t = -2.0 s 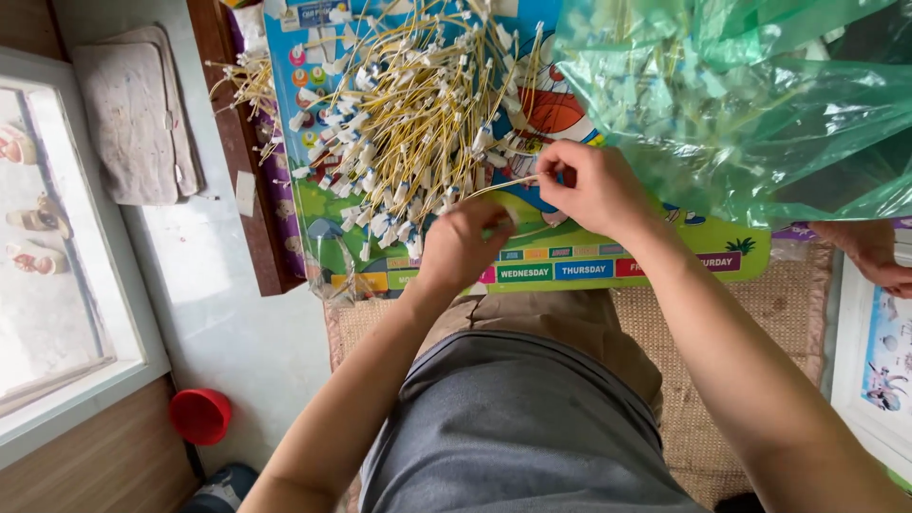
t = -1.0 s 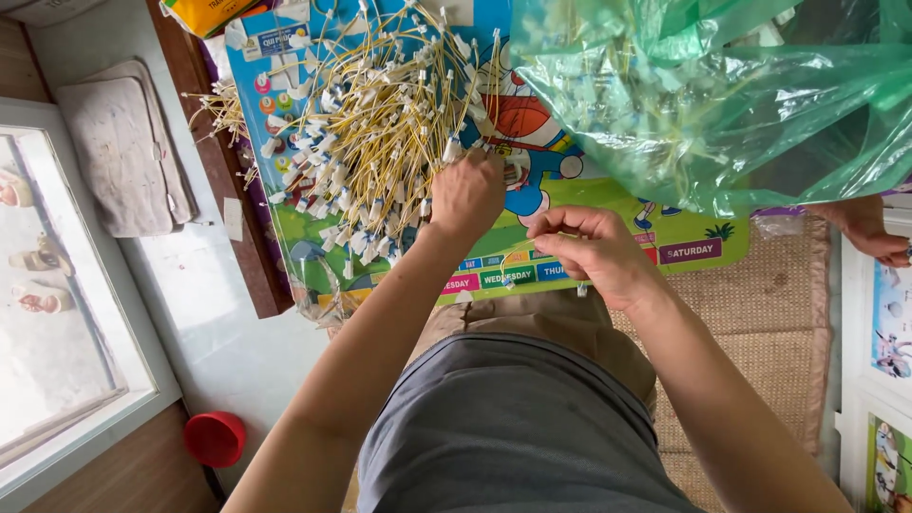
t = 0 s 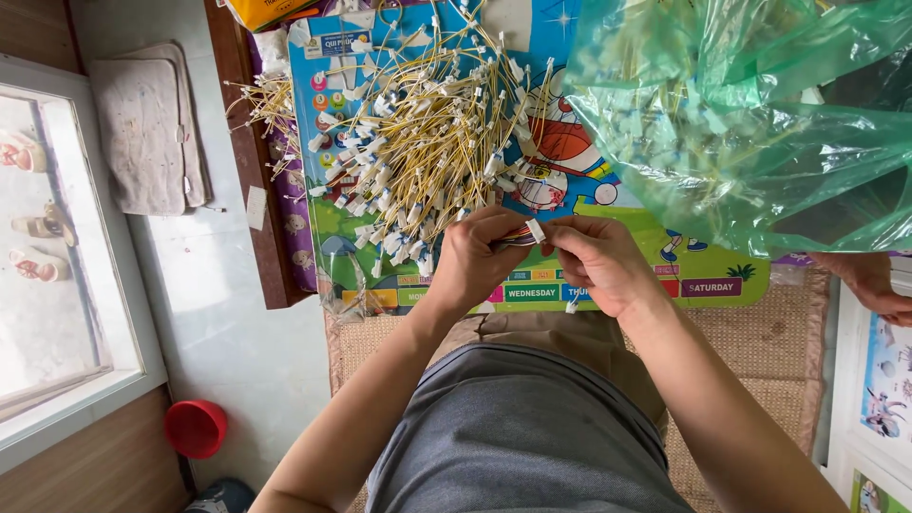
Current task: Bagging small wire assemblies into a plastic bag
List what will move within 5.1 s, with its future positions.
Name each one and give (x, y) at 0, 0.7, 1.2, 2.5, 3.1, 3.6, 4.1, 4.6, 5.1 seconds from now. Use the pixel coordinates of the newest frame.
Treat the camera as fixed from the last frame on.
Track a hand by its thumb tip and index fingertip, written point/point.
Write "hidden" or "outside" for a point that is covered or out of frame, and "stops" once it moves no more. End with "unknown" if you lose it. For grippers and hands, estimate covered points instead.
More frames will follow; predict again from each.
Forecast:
yellow wire assembly with white connectors: (576, 295) (581, 312) (578, 315) (608, 276) (623, 285) (589, 280) (602, 288) (598, 298) (570, 338)
wire assembly with multicolored leads and white connector: (530, 232) (519, 246) (522, 267) (529, 203) hidden hidden hidden hidden hidden
wire assembly with multicolored leads and white connector: hidden hidden hidden hidden (533, 200) (546, 213) (543, 239) (540, 252) (530, 274)
left hand: (529, 243)/(533, 228) (520, 251)/(528, 234) (536, 283)/(539, 252) (532, 225)/(524, 237) (522, 215)/(527, 207) (552, 228)/(547, 223) (541, 249)/(555, 231) (549, 256)/(563, 234) (550, 238)/(560, 229)
right hand: (545, 234)/(535, 233) (542, 244)/(537, 250) (544, 257)/(536, 257) (637, 174)/(614, 177) (583, 241)/(580, 233) (559, 223)/(553, 224) (569, 238)/(568, 225) (561, 245)/(552, 248) (523, 292)/(520, 296)

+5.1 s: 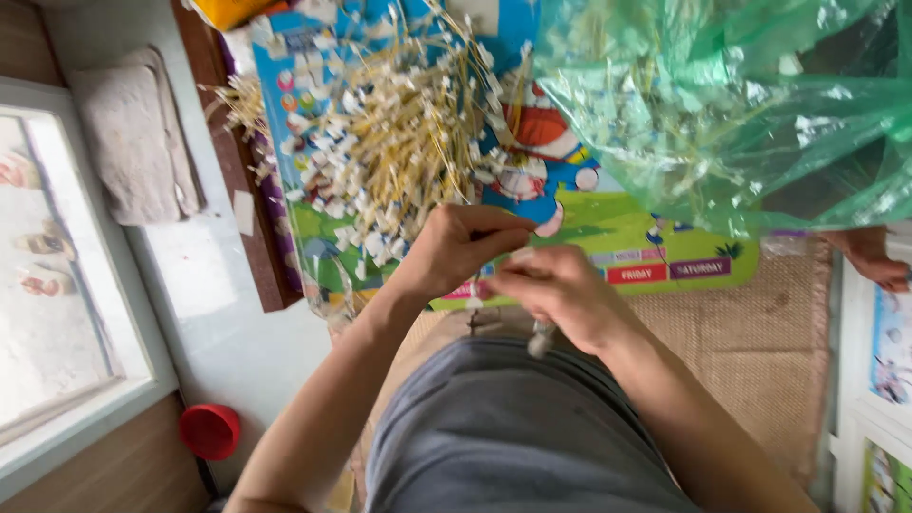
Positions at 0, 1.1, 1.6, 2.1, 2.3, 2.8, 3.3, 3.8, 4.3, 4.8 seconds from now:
green plastic bag: (724, 111) (724, 111) (724, 111) (724, 111) (724, 111) (683, 51) (678, 86) stops
yellow wire assembly with white connectors: (542, 331) (567, 295) (568, 271) (581, 220) (736, 190) outside hidden hidden hidden hidden
wire assembly with multicolored leads and white connector: (499, 268) (541, 284) (550, 287) (578, 205) (692, 224) outside hidden hidden hidden hidden
wire assembly with multicolored leads and white connector: hidden hidden hidden hidden hidden hidden (473, 157) (495, 175) (465, 185) (464, 207)
left hand: (517, 230)/(527, 220) (526, 288)/(538, 288) (524, 229)/(535, 213) (478, 221)/(480, 213) (475, 226)/(483, 224) (475, 235)/(486, 230) (464, 158)/(472, 155) (501, 205)/(500, 199) (462, 203)/(466, 200) (462, 203)/(470, 197)
right hand: (492, 287)/(490, 291) (581, 193)/(532, 204) (548, 202)/(538, 211) (559, 194)/(561, 183) (738, 116)/(722, 75) outside outside (497, 152)/(489, 139) (485, 153)/(484, 153) (485, 198)/(481, 192)

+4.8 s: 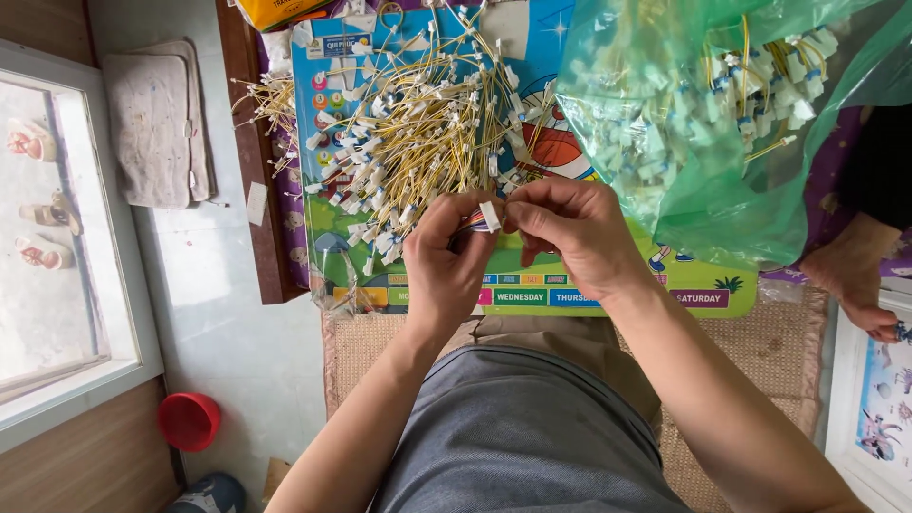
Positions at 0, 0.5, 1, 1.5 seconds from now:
wire assembly with multicolored leads and white connector: (489, 217) (505, 233) (507, 253) (506, 247)
left hand: (488, 211)/(497, 207) (504, 236)/(514, 217) (510, 237)/(518, 226) (499, 257)/(515, 221)
right hand: (510, 210)/(506, 204) (533, 224)/(524, 186) (519, 229)/(513, 239) (528, 232)/(518, 243)

